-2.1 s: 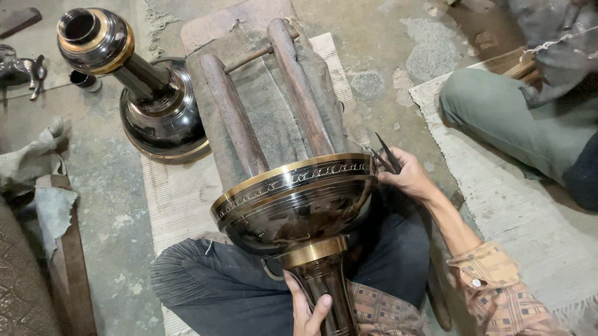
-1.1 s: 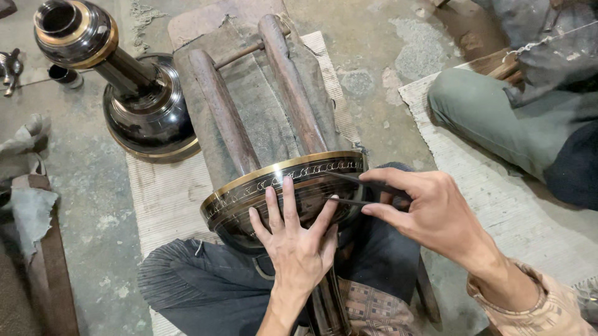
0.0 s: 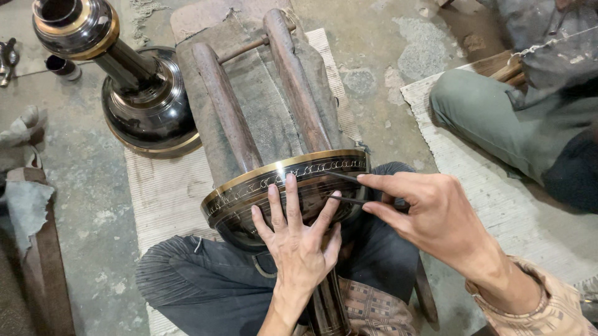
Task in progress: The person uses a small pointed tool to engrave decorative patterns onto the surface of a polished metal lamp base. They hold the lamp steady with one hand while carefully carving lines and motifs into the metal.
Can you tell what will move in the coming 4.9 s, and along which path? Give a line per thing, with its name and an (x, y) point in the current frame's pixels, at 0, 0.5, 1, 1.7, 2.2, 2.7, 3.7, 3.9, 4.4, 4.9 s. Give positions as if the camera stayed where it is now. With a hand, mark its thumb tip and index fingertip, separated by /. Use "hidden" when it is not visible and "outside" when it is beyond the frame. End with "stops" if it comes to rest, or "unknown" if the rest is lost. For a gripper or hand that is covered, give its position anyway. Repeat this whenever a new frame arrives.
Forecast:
two-pointed metal divider compass: (368, 191) (348, 191) (340, 201) (328, 216) (325, 212) (340, 216) hidden hidden (379, 206) (390, 161)
left hand: (338, 226)/(338, 195) (331, 229)/(322, 202) (303, 237)/(251, 219) (305, 236)/(253, 217) (281, 222)/(237, 184) (281, 222)/(237, 184) (280, 219)/(237, 182) (280, 220)/(236, 182) (283, 260)/(230, 244) (324, 303)/(279, 267)
right hand: (367, 208)/(362, 176) (364, 209)/(353, 181) (345, 236)/(327, 204) (348, 242)/(330, 209) (349, 255)/(322, 209) (356, 244)/(347, 210) (375, 199)/(347, 184) (374, 189)/(342, 181) (385, 223)/(367, 169) (372, 179)/(373, 166)

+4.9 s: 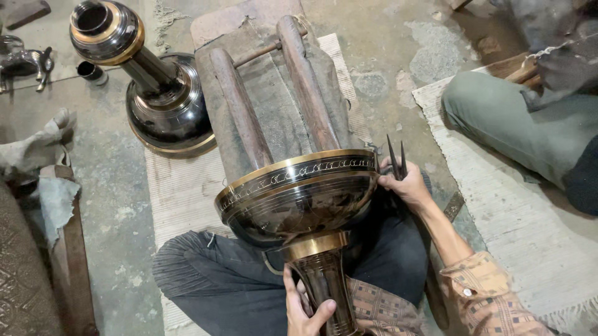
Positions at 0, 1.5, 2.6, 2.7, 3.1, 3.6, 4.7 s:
two-pointed metal divider compass: (397, 161) (375, 188) (360, 186) (355, 186) (320, 200) hidden (335, 212)
left hand: (328, 300)/(285, 264) (341, 223)/(343, 189) (340, 222)/(341, 190) (339, 222)/(340, 189) (324, 233)/(311, 219) (319, 233)/(306, 225) (288, 209)/(254, 166)
right hand: (378, 179)/(380, 166) (374, 204)/(375, 174) (368, 205)/(363, 180) (365, 204)/(359, 176) (356, 226)/(335, 196) (339, 231)/(323, 198) (362, 250)/(333, 214)

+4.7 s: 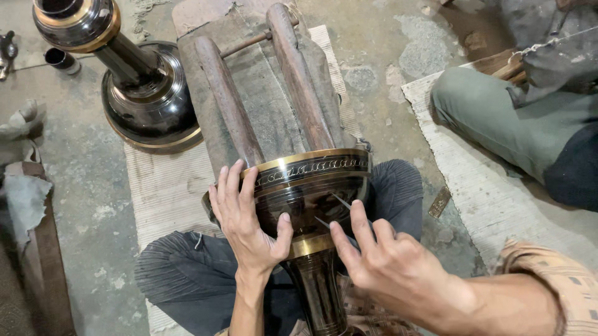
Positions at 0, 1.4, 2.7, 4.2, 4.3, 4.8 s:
two-pointed metal divider compass: (336, 215) hidden hidden (375, 155) (394, 158) (370, 194)
left hand: (288, 212)/(252, 168) (287, 210)/(250, 167) (283, 211)/(247, 170) (300, 291)/(274, 259) (299, 288)/(259, 262) (339, 222)/(340, 197)
right hand: (365, 254)/(334, 218) (376, 203)/(346, 186) (360, 188)/(349, 176) (353, 174)/(372, 144) (369, 179)/(385, 136) (376, 211)/(376, 182)

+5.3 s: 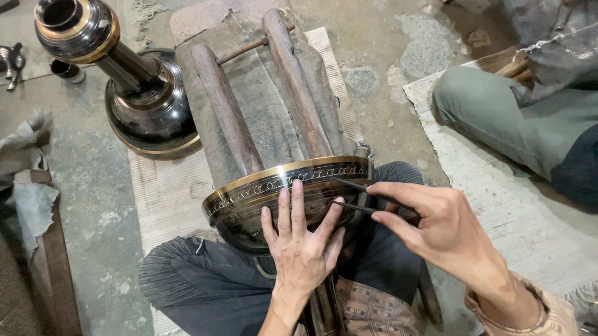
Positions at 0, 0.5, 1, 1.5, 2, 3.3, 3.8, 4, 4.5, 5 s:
two-pointed metal divider compass: (368, 200) (369, 200) (365, 200) (336, 207) (308, 214) (339, 222) (336, 223) (346, 218) hidden hidden
left hand: (342, 228)/(340, 200) (342, 230)/(340, 200) (340, 231)/(338, 204) (302, 229)/(245, 193) (303, 228)/(245, 191) (297, 225)/(243, 186) (297, 226)/(240, 185) (296, 229)/(243, 184) (291, 231)/(244, 183) (291, 232)/(244, 183)
right hand: (377, 216)/(375, 187) (377, 218)/(373, 189) (375, 218)/(369, 188) (351, 238)/(335, 214) (336, 245)/(320, 212) (348, 249)/(350, 221) (346, 250)/(345, 210) (369, 239)/(348, 204) (384, 202)/(346, 189) (366, 193)/(345, 185)

